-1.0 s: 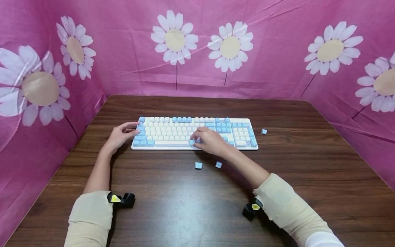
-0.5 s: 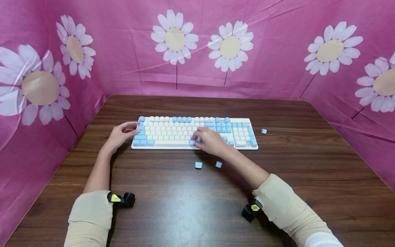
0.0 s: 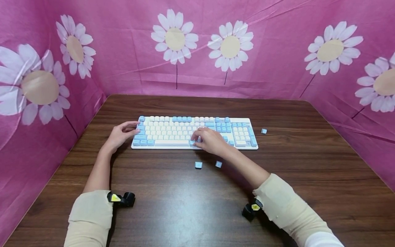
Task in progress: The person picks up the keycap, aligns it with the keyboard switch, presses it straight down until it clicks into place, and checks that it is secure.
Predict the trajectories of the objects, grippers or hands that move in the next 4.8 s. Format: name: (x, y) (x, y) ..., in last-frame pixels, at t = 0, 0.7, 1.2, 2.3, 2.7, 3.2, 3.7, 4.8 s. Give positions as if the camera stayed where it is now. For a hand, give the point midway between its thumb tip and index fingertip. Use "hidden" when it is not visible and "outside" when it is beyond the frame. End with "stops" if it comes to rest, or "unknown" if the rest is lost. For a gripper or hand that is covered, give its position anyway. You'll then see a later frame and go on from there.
right hand: (196, 143) (196, 143) (195, 142) (197, 143) (196, 142) (198, 150) (200, 161) (200, 169)

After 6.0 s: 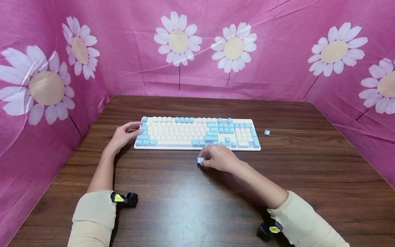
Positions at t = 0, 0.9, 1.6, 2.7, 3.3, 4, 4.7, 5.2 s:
light blue keycap: (201, 161) (207, 150) (208, 147) stops
right hand: (203, 163) (210, 152) (211, 149) (211, 143) stops

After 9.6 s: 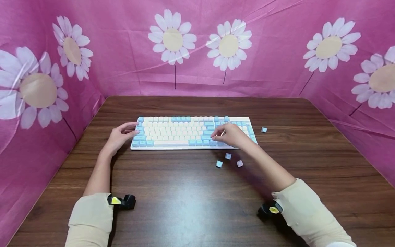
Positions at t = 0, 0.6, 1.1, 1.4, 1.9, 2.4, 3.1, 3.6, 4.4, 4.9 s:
small light blue keycap: (219, 164) (219, 164) (219, 164) (219, 163) (219, 163) (219, 163) (219, 163) (219, 163) (219, 159) (223, 150)
right hand: (216, 139) (221, 150) (222, 160) (221, 163) (221, 165) (223, 166) (223, 167) (224, 166) (223, 162) (227, 151)

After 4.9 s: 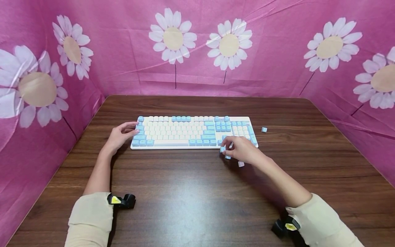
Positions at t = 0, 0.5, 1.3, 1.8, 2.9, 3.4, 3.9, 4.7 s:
small light blue keycap: (223, 150) (226, 144) stops
right hand: (227, 151) (231, 145) (230, 141) stops

